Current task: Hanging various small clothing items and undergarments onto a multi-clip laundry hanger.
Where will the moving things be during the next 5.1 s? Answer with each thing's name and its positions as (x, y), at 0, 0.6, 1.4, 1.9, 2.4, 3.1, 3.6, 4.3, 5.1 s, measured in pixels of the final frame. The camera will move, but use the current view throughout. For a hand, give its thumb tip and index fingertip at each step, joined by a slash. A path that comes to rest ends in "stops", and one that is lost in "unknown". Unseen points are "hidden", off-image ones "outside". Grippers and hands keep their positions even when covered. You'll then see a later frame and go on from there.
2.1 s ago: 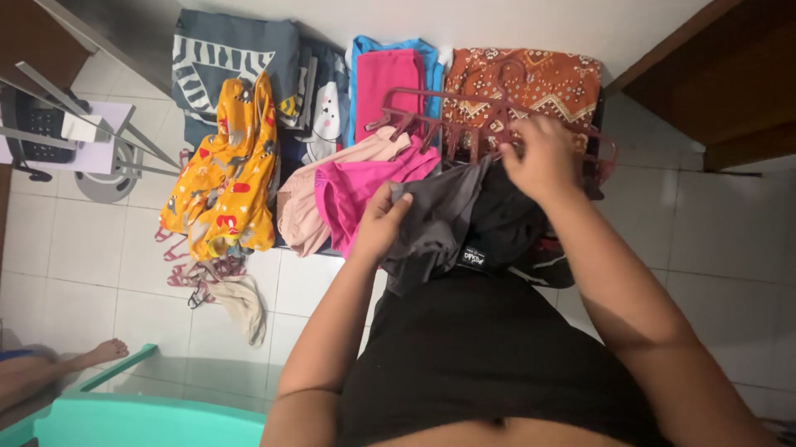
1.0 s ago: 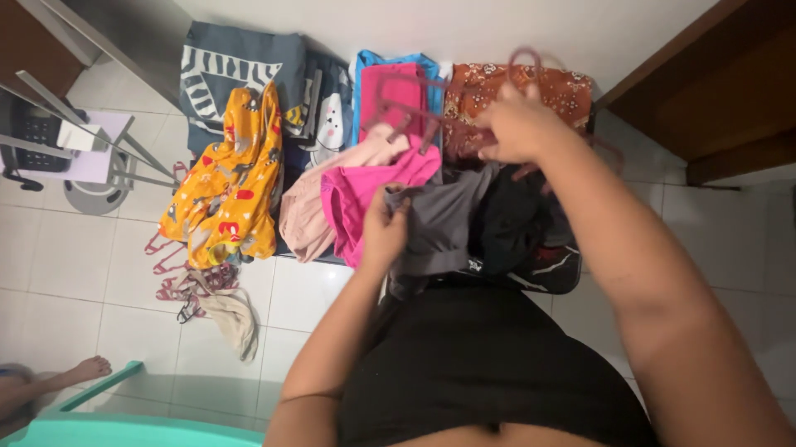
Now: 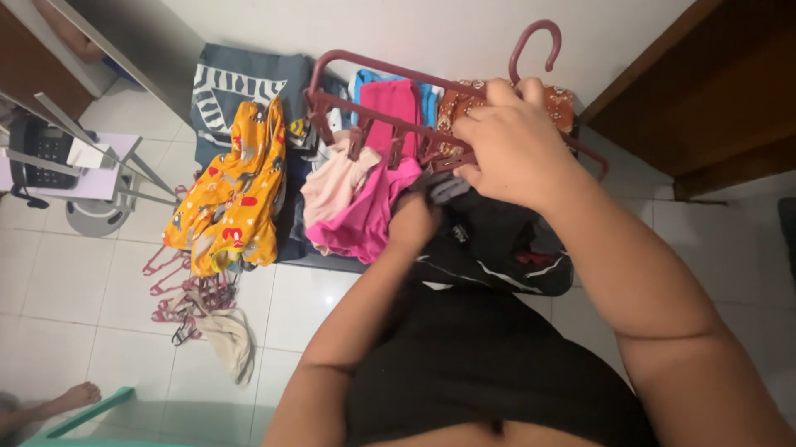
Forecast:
maroon clip hanger with underwear: (458, 127) (474, 105) (512, 109) (510, 140) (508, 152) (503, 161) (515, 145) (517, 144) (525, 129)
gray underwear: (442, 192) (434, 246) (450, 216) (433, 239) (432, 239) (451, 242) (465, 245) (458, 239) (470, 225)
hot pink underwear: (371, 205) (409, 177) (428, 161) (448, 172) (455, 179) (455, 179) (457, 174) (462, 172) (467, 160)
pale pink underwear: (333, 178) (365, 156) (384, 148) (394, 162) (395, 163) (395, 163) (395, 170) (397, 171) (407, 162)
left hand: (434, 206)/(430, 181) (412, 248)/(423, 246) (421, 241)/(435, 224) (368, 239)/(374, 238) (361, 236)/(358, 223) (432, 241)/(431, 205) (463, 228)/(459, 220) (429, 223)/(426, 219) (438, 239)/(438, 225)
right hand: (462, 174)/(471, 144) (470, 149)/(490, 116) (492, 141)/(517, 115) (494, 167)/(505, 140) (512, 173)/(504, 154) (496, 197)/(509, 179) (501, 199)/(523, 164) (516, 193)/(521, 161) (514, 174)/(530, 156)

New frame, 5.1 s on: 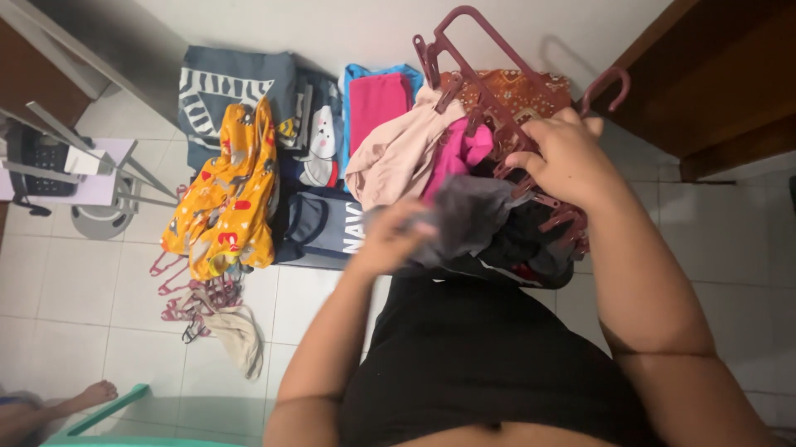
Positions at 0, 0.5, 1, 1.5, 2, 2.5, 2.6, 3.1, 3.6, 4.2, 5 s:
maroon clip hanger with underwear: (516, 118) (503, 125) (473, 149) (482, 140) (475, 157) (526, 109) (535, 90) (604, 36) (516, 90) (464, 140) (472, 125)
gray underwear: (463, 217) (468, 226) (462, 225) (466, 224) (466, 229) (448, 218) (446, 211) (471, 145) (486, 222) (462, 233) (468, 217)
hot pink underwear: (458, 151) (446, 164) (437, 176) (437, 169) (437, 192) (468, 146) (482, 131) (508, 40) (460, 149) (417, 196) (369, 259)
pale pink underwear: (398, 155) (390, 165) (383, 174) (387, 168) (385, 175) (415, 145) (431, 132) (466, 7) (409, 155) (366, 190) (397, 189)
left hand: (431, 233)/(431, 219) (473, 205)/(470, 200) (460, 184)/(471, 171) (458, 197)/(457, 183) (465, 235)/(456, 210) (387, 253)/(394, 227) (390, 260)/(386, 205) (371, 214)/(364, 210) (424, 250)/(419, 246) (424, 218)/(422, 194) (375, 246)/(382, 196)
right hand: (506, 164)/(522, 146) (491, 170)/(507, 157) (473, 184)/(488, 175) (475, 178)/(492, 159) (472, 198)/(488, 176) (506, 148)/(527, 127) (514, 135)/(540, 100) (552, 50)/(609, 3) (495, 151)/(482, 106) (451, 191)/(447, 159) (455, 151)/(461, 146)

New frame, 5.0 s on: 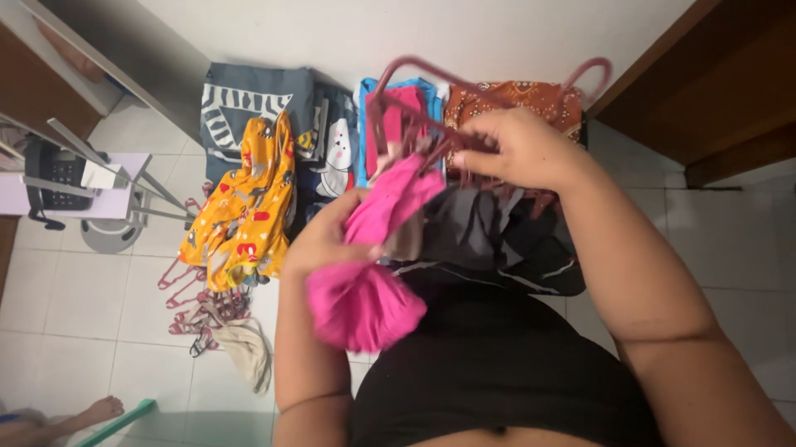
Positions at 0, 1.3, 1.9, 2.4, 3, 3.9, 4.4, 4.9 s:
maroon clip hanger with underwear: (473, 137) (482, 138) (489, 138) (510, 136) (509, 138) (504, 137) (490, 141) (491, 152)
gray underwear: (470, 226) (484, 224) (484, 224) (484, 224) (484, 224) (484, 224) (484, 224) (493, 228)
hot pink underwear: (373, 267) (422, 219) (425, 206) (416, 229) (379, 226) (391, 214) (415, 210) (421, 217)
pale pink underwear: (400, 199) (392, 177) (392, 177) (409, 167) (416, 157) (405, 173) stops
left hand: (380, 254)/(386, 205) (398, 218)/(394, 200) (422, 241)/(423, 227) (383, 272)/(362, 254) (288, 259)/(292, 257) (339, 231)/(323, 223) (470, 209)/(463, 196) (454, 209)/(458, 199)
right hand: (457, 162)/(463, 157) (459, 160)/(463, 155) (461, 156)/(466, 148) (482, 148)/(488, 146) (484, 145)/(491, 150) (479, 145)/(485, 151) (472, 148)/(479, 157) (466, 161)/(480, 163)

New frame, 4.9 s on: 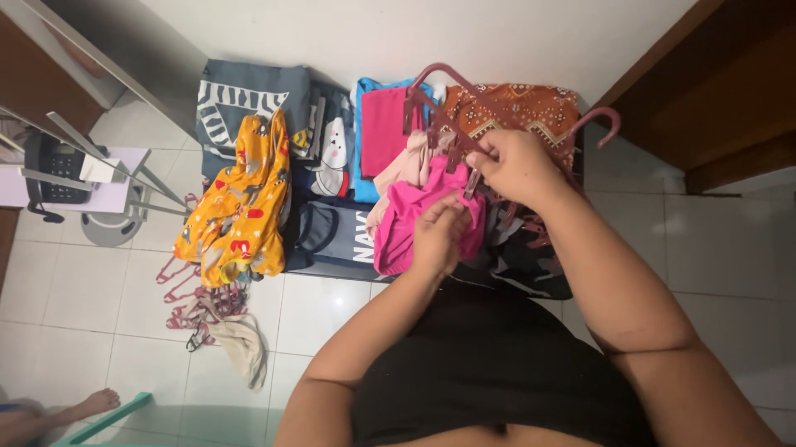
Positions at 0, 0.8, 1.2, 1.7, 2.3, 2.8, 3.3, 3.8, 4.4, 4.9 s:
maroon clip hanger with underwear: (495, 149) (498, 157) (500, 171) (494, 177) (551, 150) (550, 151) (524, 166) (521, 161) (524, 165) (502, 174)
gray underwear: (492, 225) (507, 233) (518, 233) hidden hidden hidden hidden hidden hidden (540, 232)
hot pink underwear: (423, 214) (455, 215) (456, 234) (474, 237) (498, 222) (494, 219) (498, 237) (500, 232) (495, 228) (470, 232)
pale pink underwear: (400, 171) (403, 177) (424, 208) (442, 214) (432, 220) (430, 205) (465, 241) (496, 236) (497, 238) (442, 213)
left hand: (456, 206)/(461, 196) (419, 195)/(404, 180) (428, 211)/(428, 201) (449, 231)/(448, 213) (347, 248)/(337, 247) (351, 207)/(339, 205) (450, 194)/(437, 191) (449, 180)/(442, 174) (431, 168)/(435, 164) (384, 166)/(381, 161)
right hand: (469, 158)/(484, 160) (488, 184)/(475, 161) (491, 192)/(471, 163) (433, 184)/(428, 166) (525, 128)/(514, 110) (536, 112)/(524, 110) (494, 150)/(469, 115) (480, 148)/(478, 134) (463, 150)/(467, 138) (521, 168)/(518, 157)

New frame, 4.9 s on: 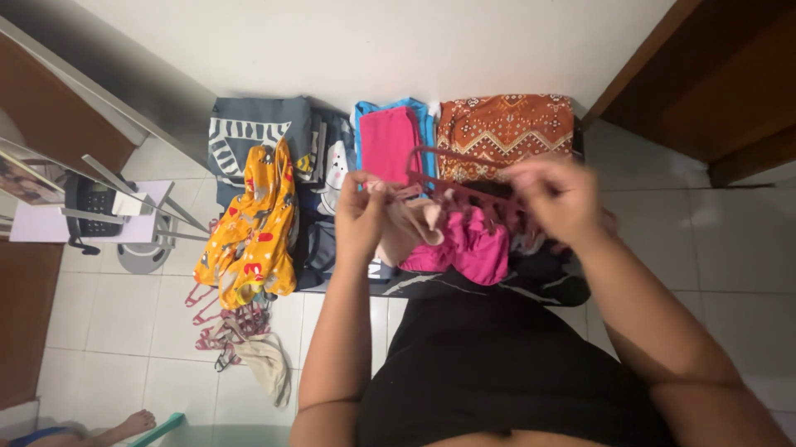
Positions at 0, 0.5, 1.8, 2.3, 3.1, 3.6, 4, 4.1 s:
maroon clip hanger with underwear: (498, 186) (479, 205) outside outside outside outside outside outside
gray underwear: (525, 240) (506, 242) (134, 336) outside outside outside outside outside
hot pink underwear: (470, 245) (461, 254) outside outside outside outside outside outside
pale pink underwear: (408, 226) (399, 239) outside outside outside outside stops
left hand: (383, 185)/(380, 181) (370, 208)/(372, 194) outside outside outside outside outside outside
right hand: (516, 179)/(512, 169) (556, 231)/(566, 183) (376, 257)/(366, 221) (269, 401)/(245, 374) outside outside outside/(253, 445) outside/(255, 440)

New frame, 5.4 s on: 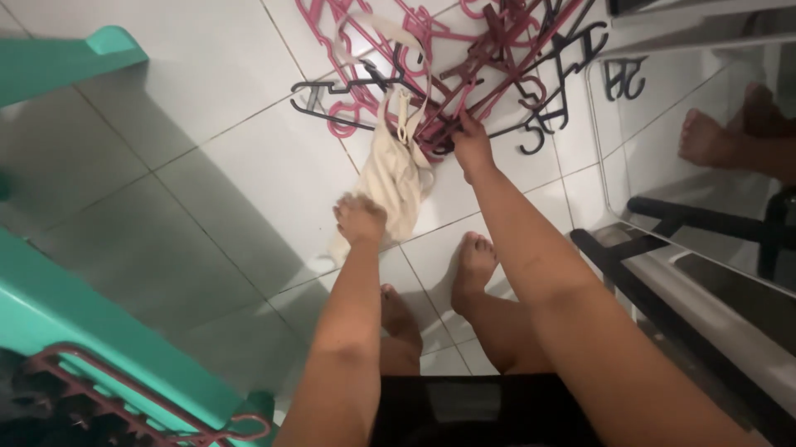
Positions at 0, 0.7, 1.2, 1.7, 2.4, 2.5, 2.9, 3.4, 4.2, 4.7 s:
empty maroon clip hanger: (491, 56) (556, 118) (547, 254) outside outside outside outside outside outside outside
cream sling bag: (392, 180) (369, 208) outside outside hidden hidden outside outside stops
left hand: (384, 207)/(362, 197) (353, 224)/(345, 216) outside outside unknown
right hand: (452, 135)/(458, 111) (588, 223)/(567, 223) outside unknown

